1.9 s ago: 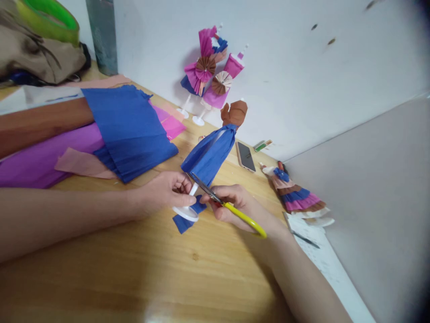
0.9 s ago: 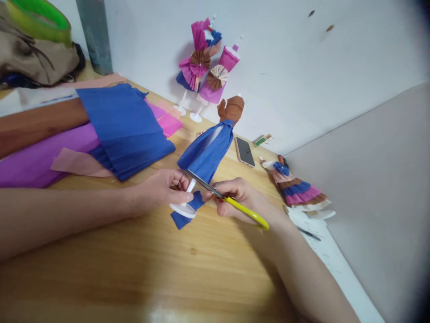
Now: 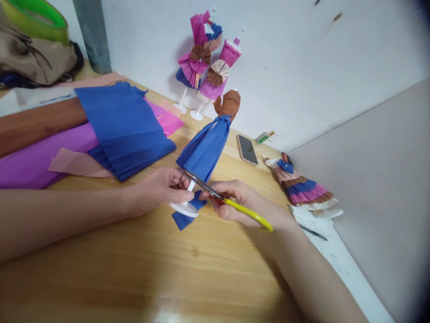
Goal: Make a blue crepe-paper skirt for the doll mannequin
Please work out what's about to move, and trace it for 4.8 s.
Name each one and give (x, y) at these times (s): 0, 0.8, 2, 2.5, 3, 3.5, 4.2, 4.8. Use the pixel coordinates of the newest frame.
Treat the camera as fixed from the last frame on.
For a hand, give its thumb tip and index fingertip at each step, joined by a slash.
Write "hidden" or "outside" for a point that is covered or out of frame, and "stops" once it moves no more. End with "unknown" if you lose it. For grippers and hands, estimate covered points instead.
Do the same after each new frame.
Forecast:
doll mannequin with blue paper skirt and brown top: (208, 148) (208, 149) (210, 150) (210, 150) (202, 146) (197, 146) stops
scissors with yellow and red handles: (226, 201) (227, 198) (227, 198) (226, 199) (225, 211) (233, 207) (234, 198) (235, 196)
left hand: (199, 201)/(187, 194) (198, 201)/(188, 194) (198, 203)/(188, 195) (197, 203)/(187, 195) (192, 201)/(186, 190) (196, 194)/(189, 194) stops
right hand: (218, 217)/(204, 205) (217, 214)/(204, 205) (217, 218)/(206, 208) (215, 221)/(206, 210) (217, 239)/(204, 218) (235, 231)/(206, 213) (231, 215)/(211, 206) (230, 210)/(213, 203)

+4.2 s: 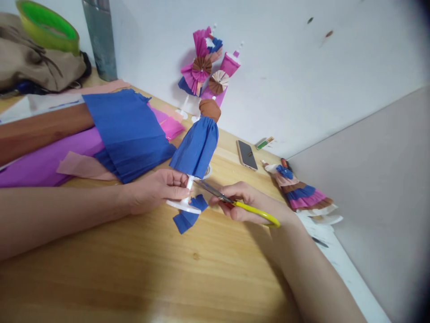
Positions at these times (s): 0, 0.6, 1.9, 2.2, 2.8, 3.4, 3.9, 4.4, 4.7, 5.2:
doll mannequin with blue paper skirt and brown top: (198, 150) (197, 150) (198, 151) (199, 154) (200, 174) (195, 185) stops
scissors with yellow and red handles: (234, 203) (235, 201) (235, 208) (241, 202) (251, 187) (248, 194) (240, 206) (232, 197) (220, 199) (236, 194)
left hand: (199, 196)/(190, 198) (197, 195)/(191, 196) (198, 196)/(189, 199) (197, 197)/(190, 198) (204, 215)/(189, 219) (179, 211)/(166, 223) (189, 201)/(186, 200) (195, 172)/(196, 188) (202, 192)/(188, 202) (190, 171)/(165, 190)
right hand: (231, 219)/(212, 210) (230, 214)/(214, 207) (231, 226)/(215, 216) (236, 219)/(214, 206) (237, 193)/(224, 188) (234, 202)/(220, 195) (222, 213)/(217, 195) (215, 197)/(218, 181) (214, 194)/(211, 181) (220, 194)/(220, 178)

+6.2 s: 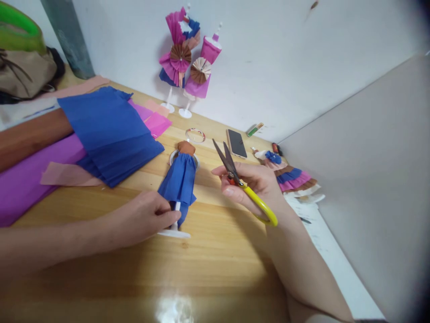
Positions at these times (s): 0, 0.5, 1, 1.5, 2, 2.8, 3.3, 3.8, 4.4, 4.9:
doll mannequin with blue paper skirt and brown top: (180, 182) (181, 180) (181, 138) (178, 131) (174, 145) (176, 149) stops
scissors with yellow and red handles: (243, 186) (235, 186) (241, 189) (216, 197) (212, 195) (209, 198) (209, 197) (211, 198) (215, 198) (216, 194)
left hand: (176, 215)/(154, 223) (180, 214)/(166, 225) (178, 186)/(165, 193) (177, 179)/(162, 183) (178, 183)/(163, 190) (175, 186)/(163, 193) (177, 185)/(164, 192) (177, 186)/(163, 193) (179, 183)/(158, 189) (179, 184)/(161, 190)
right hand: (216, 191)/(212, 178) (211, 189)/(206, 178) (222, 197)/(210, 184) (198, 209)/(212, 206) (194, 206)/(200, 205) (191, 205)/(197, 206) (192, 207)/(200, 209) (196, 208)/(202, 208) (201, 208)/(203, 210) (201, 203)/(206, 209)

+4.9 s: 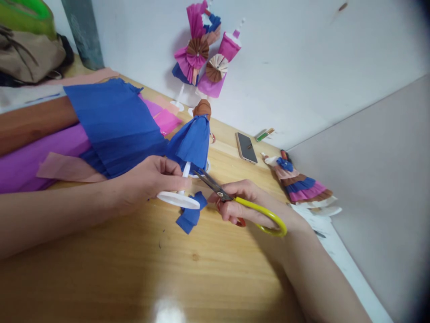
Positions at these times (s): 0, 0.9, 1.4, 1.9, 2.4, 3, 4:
doll mannequin with blue paper skirt and brown top: (192, 146) (193, 152) (196, 161) (198, 164) (197, 167) (196, 158) (199, 161)
scissors with yellow and red handles: (236, 201) (239, 206) (232, 211) (229, 211) (229, 211) (240, 213) (239, 209)
left hand: (194, 186)/(174, 192) (191, 190)/(177, 204) (195, 202)/(176, 212) (195, 208)/(176, 213) (194, 207)/(179, 216) (189, 196)/(176, 209) (192, 199)/(180, 211)
right hand: (219, 211)/(221, 216) (232, 220)/(210, 215) (224, 224)/(202, 217) (217, 225)/(205, 221) (216, 226)/(208, 223) (249, 233)/(211, 220) (227, 226)/(213, 213)

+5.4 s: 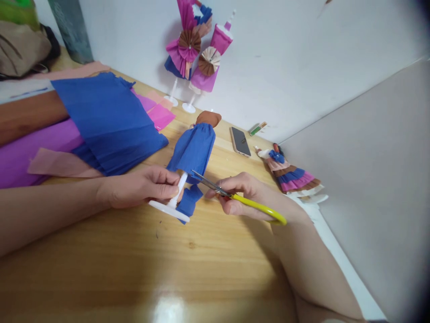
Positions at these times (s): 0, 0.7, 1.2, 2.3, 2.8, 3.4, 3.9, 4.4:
right hand: (223, 212)/(224, 214) (225, 212)/(224, 214) (223, 214)/(217, 213) (224, 213)/(223, 216) (225, 215)/(223, 215) (226, 216)/(214, 209) (226, 218)/(217, 207) (223, 218)/(218, 209)

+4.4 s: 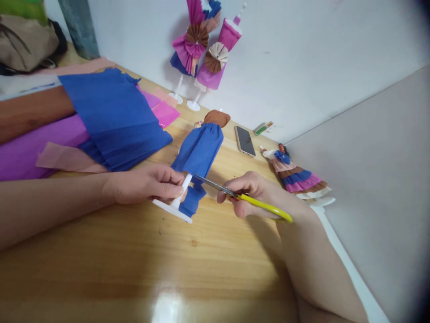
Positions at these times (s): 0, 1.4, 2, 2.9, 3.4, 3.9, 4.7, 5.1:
scissors with yellow and red handles: (241, 196) (235, 198) (230, 198) (229, 198) (229, 198) (229, 198) (230, 199) (230, 208)
left hand: (193, 192)/(175, 202) (191, 192)/(175, 201) (192, 194)/(171, 201) (192, 198)/(171, 202) (192, 196)/(165, 199) (192, 197)/(167, 200) (193, 199)/(168, 201) (190, 199)/(172, 203)
right hand: (228, 217)/(223, 208) (237, 212)/(212, 207) (227, 211)/(208, 206) (227, 217)/(212, 210) (225, 218)/(212, 211) (225, 218)/(212, 210) (223, 224)/(214, 211) (221, 238)/(212, 215)

